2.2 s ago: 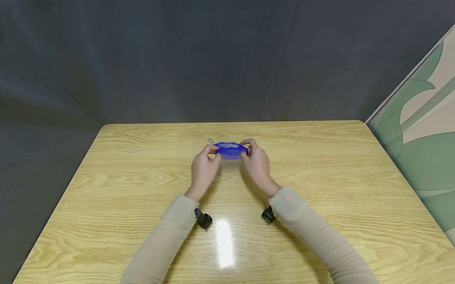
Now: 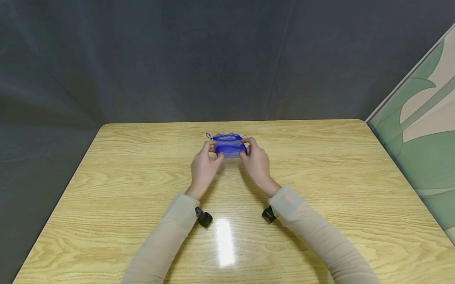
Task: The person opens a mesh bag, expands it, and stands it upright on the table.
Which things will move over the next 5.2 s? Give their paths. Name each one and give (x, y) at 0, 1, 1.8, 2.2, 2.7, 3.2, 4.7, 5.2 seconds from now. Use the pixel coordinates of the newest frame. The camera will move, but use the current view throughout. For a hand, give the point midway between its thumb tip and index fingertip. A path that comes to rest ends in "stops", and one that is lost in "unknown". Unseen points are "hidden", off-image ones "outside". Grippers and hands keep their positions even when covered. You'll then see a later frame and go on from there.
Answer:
blue mesh drawstring bag: (229, 146) (228, 143) (228, 135) (222, 134) (220, 131) (221, 132) (228, 142) (228, 147)
right hand: (248, 146) (247, 145) (246, 138) (244, 141) (236, 154) (241, 149) (246, 145) (245, 147)

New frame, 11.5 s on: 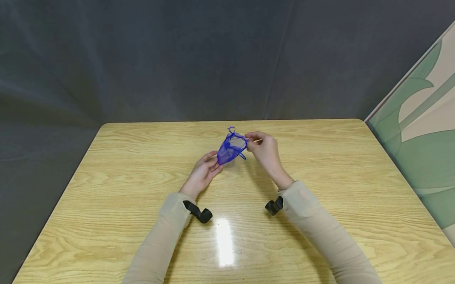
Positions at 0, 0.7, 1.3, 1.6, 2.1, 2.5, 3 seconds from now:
left hand: (222, 155) (227, 158) (232, 159) (232, 159) (228, 155) stops

